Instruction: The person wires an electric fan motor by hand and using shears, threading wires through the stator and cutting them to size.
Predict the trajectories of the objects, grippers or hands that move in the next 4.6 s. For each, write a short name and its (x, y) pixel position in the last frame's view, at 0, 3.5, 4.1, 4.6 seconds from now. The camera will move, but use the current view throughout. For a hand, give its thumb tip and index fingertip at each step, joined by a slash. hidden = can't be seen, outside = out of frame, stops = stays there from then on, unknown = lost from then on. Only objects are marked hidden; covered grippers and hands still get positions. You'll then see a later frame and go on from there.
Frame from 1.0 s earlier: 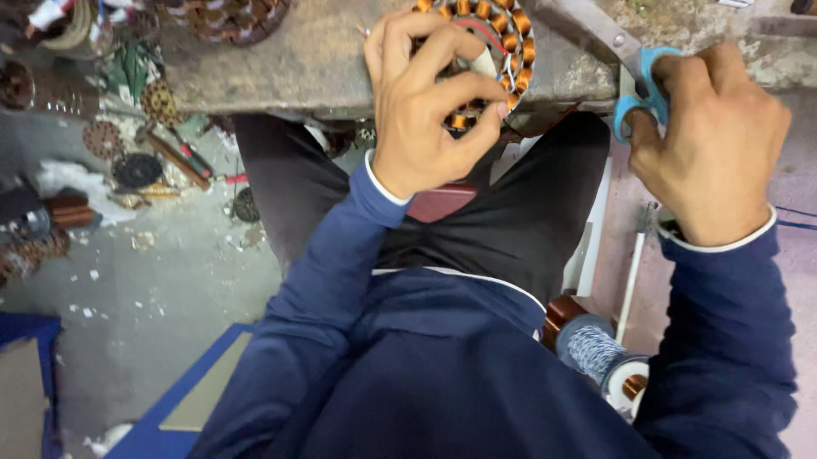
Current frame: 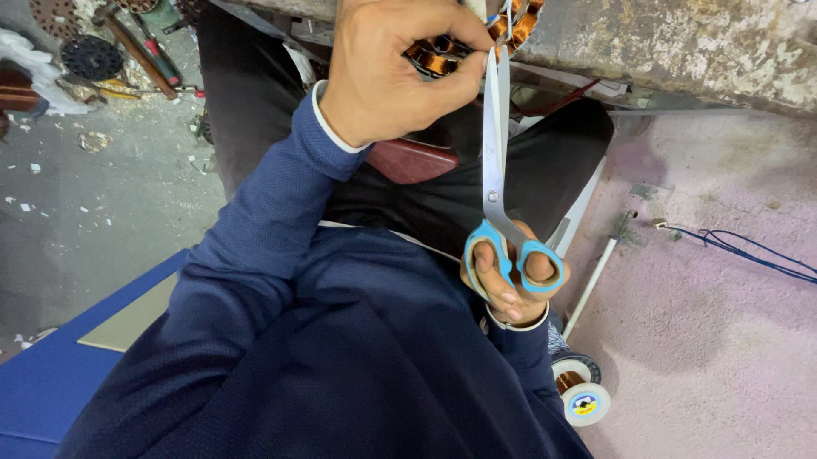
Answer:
blue-handled shears: (494, 198) (638, 13) stops
right hand: (552, 256)/(481, 264) (428, 164)/(434, 155) outside (430, 3)/outside

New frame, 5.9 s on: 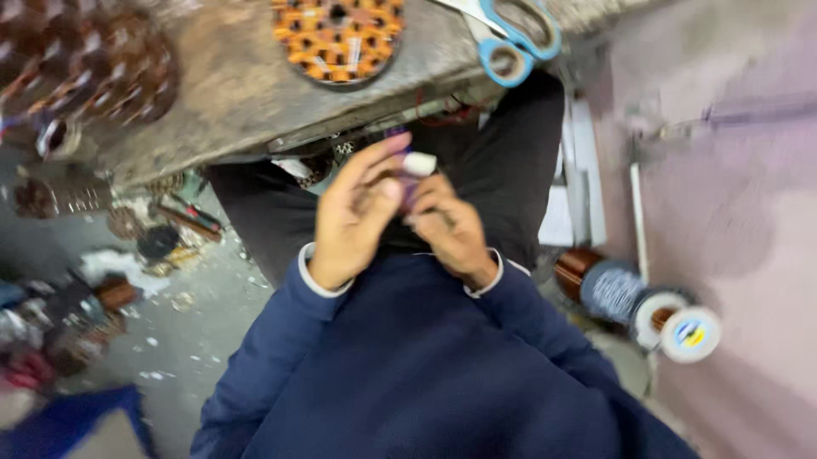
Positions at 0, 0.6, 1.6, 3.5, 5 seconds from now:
copper-wound fan stator: (337, 26) (337, 26) (337, 26) (337, 26) outside
red and blue lead wires: (406, 172) (494, 184) (453, 146) (482, 147) (418, 1)
left hand: (398, 184)/(404, 147) (436, 191)/(434, 189) (457, 171)/(446, 162) (464, 116)/(462, 109) (423, 13)/outside
right hand: (413, 222)/(410, 217) (469, 192)/(477, 166) (451, 156)/(457, 144) (499, 169)/(502, 148) outside

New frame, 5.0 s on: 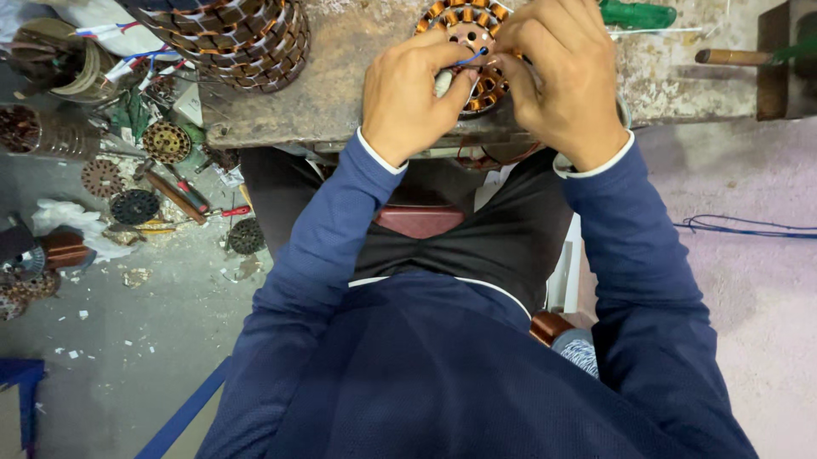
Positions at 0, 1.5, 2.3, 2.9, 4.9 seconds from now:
copper-wound fan stator: (468, 51) (472, 54) (476, 59) (479, 62) (485, 98)
red and blue lead wires: (470, 61) (469, 81) (471, 82) (474, 84) (492, 98)
left hand: (469, 72)/(471, 56) (467, 88)/(472, 73) (465, 87)/(467, 67) (468, 85)/(470, 67) (487, 102)/(488, 89)
right hand: (513, 61)/(513, 55) (475, 45)/(482, 35) (520, 103)/(494, 90) (531, 89)/(500, 79) unknown

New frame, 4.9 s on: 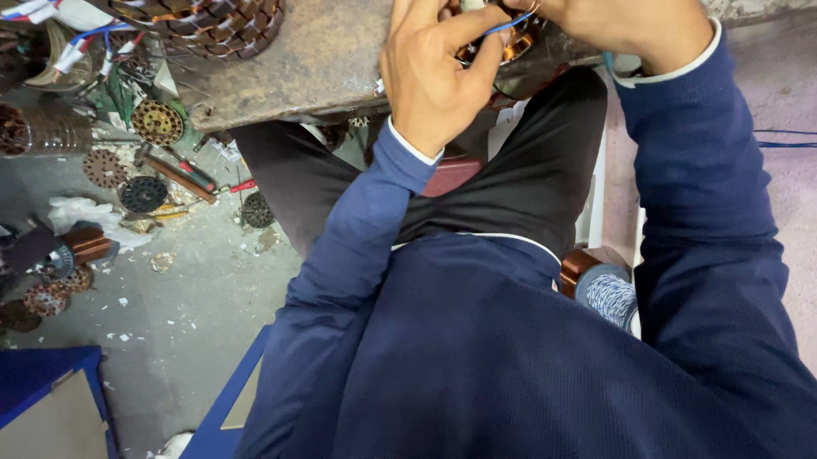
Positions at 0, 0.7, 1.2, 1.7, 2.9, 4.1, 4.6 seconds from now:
copper-wound fan stator: (495, 26) (489, 29) (492, 15) (492, 8) stops
red and blue lead wires: (507, 24) (503, 25) (505, 32) (506, 30) (479, 29) outside outside
left hand: (500, 30)/(501, 14) (495, 25)/(497, 7) (496, 34)/(500, 8) (496, 34)/(499, 15) (467, 14)/outside (507, 27)/(498, 16) (502, 24)/(500, 2)

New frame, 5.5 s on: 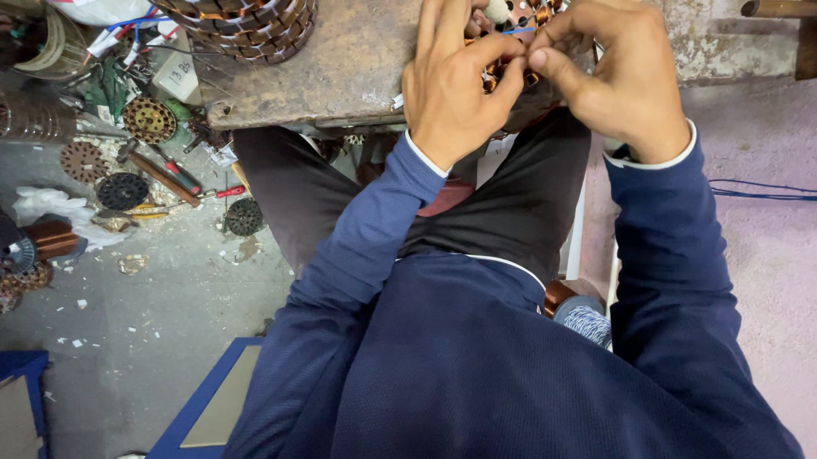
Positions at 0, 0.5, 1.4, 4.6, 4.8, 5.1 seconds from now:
blue-handled shears: hidden hidden hidden (577, 177) (636, 145) (672, 57)
copper-wound fan stator: (517, 32) (517, 34) (515, 33) hidden (524, 63) (518, 51)
red and blue lead wires: (517, 32) (515, 34) (513, 41) hidden (518, 67) (514, 57)
right hand: (547, 59)/(550, 50) (548, 62)/(554, 61) (550, 63)/(551, 55) (614, 225)/(557, 241) (617, 202)/(602, 190) (682, 108)/(694, 94)

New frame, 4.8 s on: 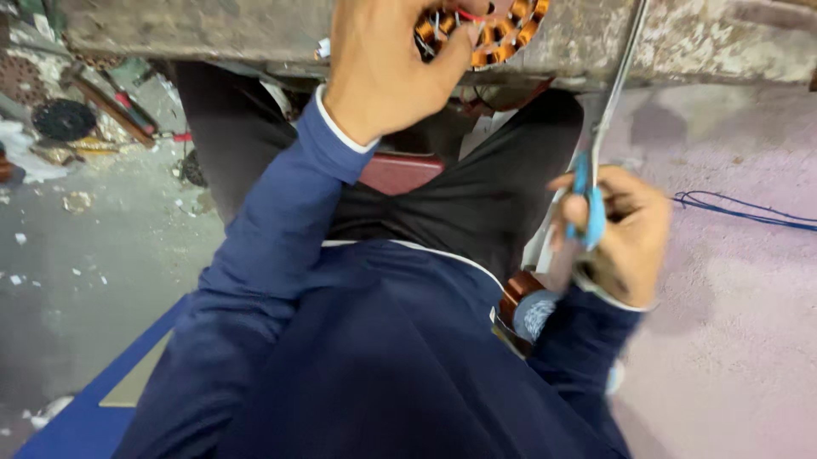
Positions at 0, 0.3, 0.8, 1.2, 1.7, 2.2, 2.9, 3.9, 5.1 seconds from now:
blue-handled shears: (596, 138) (658, 26) (677, 20) stops
copper-wound fan stator: (485, 15) outside outside outside outside outside outside outside outside
red and blue lead wires: (468, 15) (467, 2) outside outside outside outside outside outside outside
left hand: (466, 32)/(467, 13) (466, 33)/(456, 17) (465, 30)/(462, 12) (468, 32)/(468, 13) (461, 34)/(470, 6) (464, 28)/outside outside outside outside
right hand: (574, 204)/(565, 188) (669, 102)/(686, 85) (512, 48)/(485, 19) (502, 24)/(509, 20) (493, 40)/(507, 17) (499, 63)/outside (507, 19)/outside outside outside

